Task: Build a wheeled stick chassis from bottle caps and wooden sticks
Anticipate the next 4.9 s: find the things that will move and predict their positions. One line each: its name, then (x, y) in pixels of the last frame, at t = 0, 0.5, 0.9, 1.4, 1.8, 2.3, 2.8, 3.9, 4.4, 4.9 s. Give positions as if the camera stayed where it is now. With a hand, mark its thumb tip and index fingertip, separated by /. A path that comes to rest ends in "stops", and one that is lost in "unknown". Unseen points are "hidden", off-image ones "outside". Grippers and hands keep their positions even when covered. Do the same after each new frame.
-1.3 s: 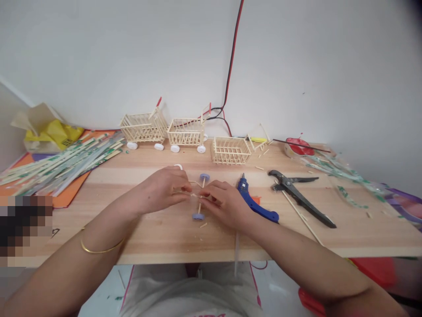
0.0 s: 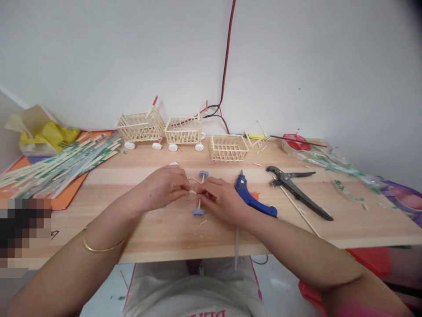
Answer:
left hand: (190, 190)/(188, 194) (189, 190)/(191, 194) (190, 189)/(190, 194) (192, 185)/(189, 190) (192, 185)/(186, 188) (190, 186)/(182, 186) (189, 187)/(181, 187) (174, 186)/(181, 176) (180, 185)/(185, 176) (171, 184)/(169, 179)
right hand: (201, 196)/(198, 196) (201, 196)/(199, 198) (202, 194)/(199, 196) (202, 190)/(200, 192) (203, 190)/(200, 191) (203, 189)/(201, 191) (203, 189)/(200, 191) (206, 186)/(204, 183) (205, 189)/(205, 185) (208, 186)/(207, 180)

